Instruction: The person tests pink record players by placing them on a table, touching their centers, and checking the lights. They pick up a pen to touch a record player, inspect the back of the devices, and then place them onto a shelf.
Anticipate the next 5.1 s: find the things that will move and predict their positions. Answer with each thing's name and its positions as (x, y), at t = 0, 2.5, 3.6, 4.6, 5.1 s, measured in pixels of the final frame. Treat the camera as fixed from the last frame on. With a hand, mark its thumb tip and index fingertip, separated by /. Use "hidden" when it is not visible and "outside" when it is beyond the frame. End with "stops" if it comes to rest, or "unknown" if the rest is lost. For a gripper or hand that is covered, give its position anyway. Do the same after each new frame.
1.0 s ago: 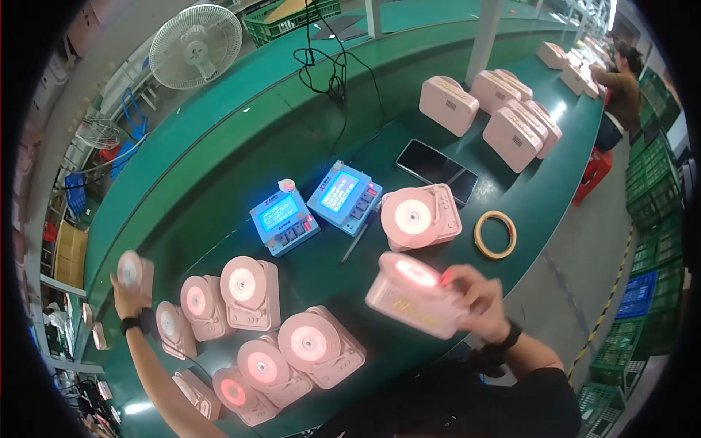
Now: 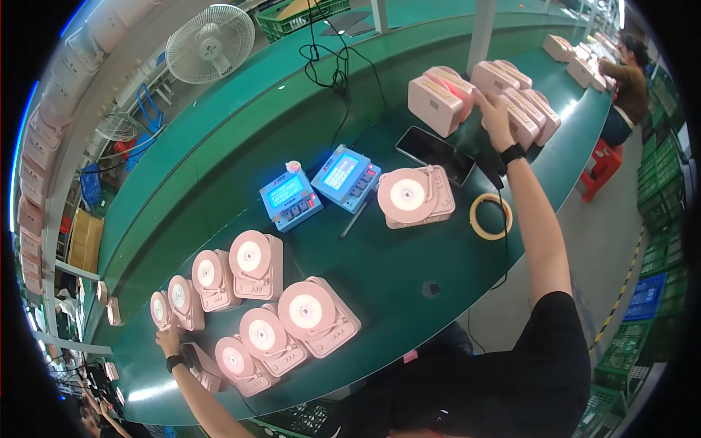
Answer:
pink record player: (453, 90) (448, 63) stops
pink record player: (415, 196) (415, 196) (399, 219) (391, 243) (393, 241)
left hand: (178, 322)/(166, 323) (177, 319)/(169, 333) (278, 372)/(247, 358) (279, 371)/(247, 358) unknown

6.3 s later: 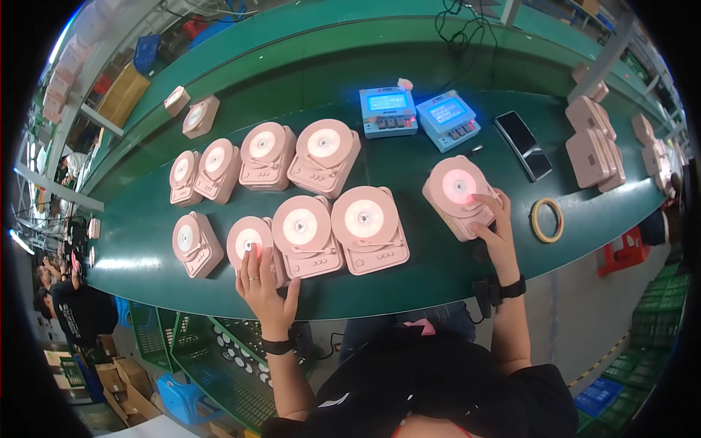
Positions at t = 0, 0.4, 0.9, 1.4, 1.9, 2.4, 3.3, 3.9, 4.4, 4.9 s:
pink record player: (461, 196) (457, 193) (463, 195) (466, 193) (464, 190) (457, 187) (463, 194) (526, 119) (546, 91) (552, 62)
pink record player: (200, 117) (200, 117) (200, 117) (200, 117) (200, 117) (200, 117) (155, 209) (169, 219) (180, 225) (180, 225)
pink record player: (176, 101) (176, 101) (176, 101) (176, 101) (176, 101) (176, 101) hidden hidden (153, 170) (152, 278)
right hand: (474, 227)/(476, 198) (473, 226)/(475, 195) (481, 221)/(483, 193) (483, 218)/(484, 189) (485, 204)/(486, 179) (476, 206)/(478, 179) (463, 255)/(491, 205) (549, 147)/(536, 142) (553, 101)/(544, 102) (568, 123)/(557, 127)

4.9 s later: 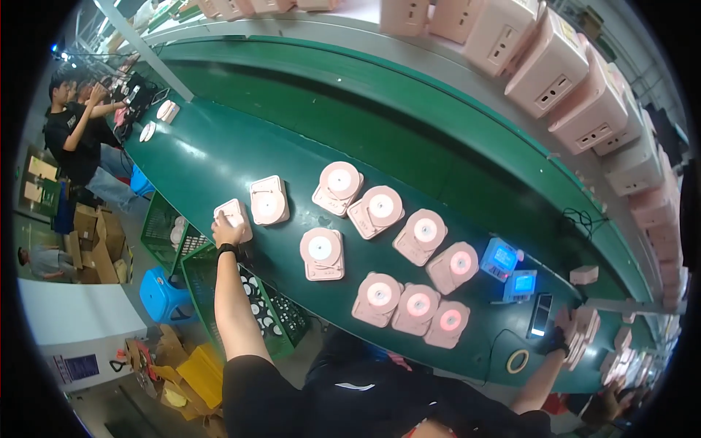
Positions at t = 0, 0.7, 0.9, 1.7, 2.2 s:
pink record player: (232, 220) (247, 197) (248, 189) (249, 185) (242, 187)
left hand: (243, 223)/(218, 210) (288, 180)/(258, 181) (293, 175)/(268, 172) (280, 169)/(258, 173) (271, 166)/(249, 175)
right hand: (575, 311)/(569, 306) (446, 365)/(449, 357) (432, 364)/(433, 356) (447, 347)/(455, 343) (442, 332)/(452, 327)

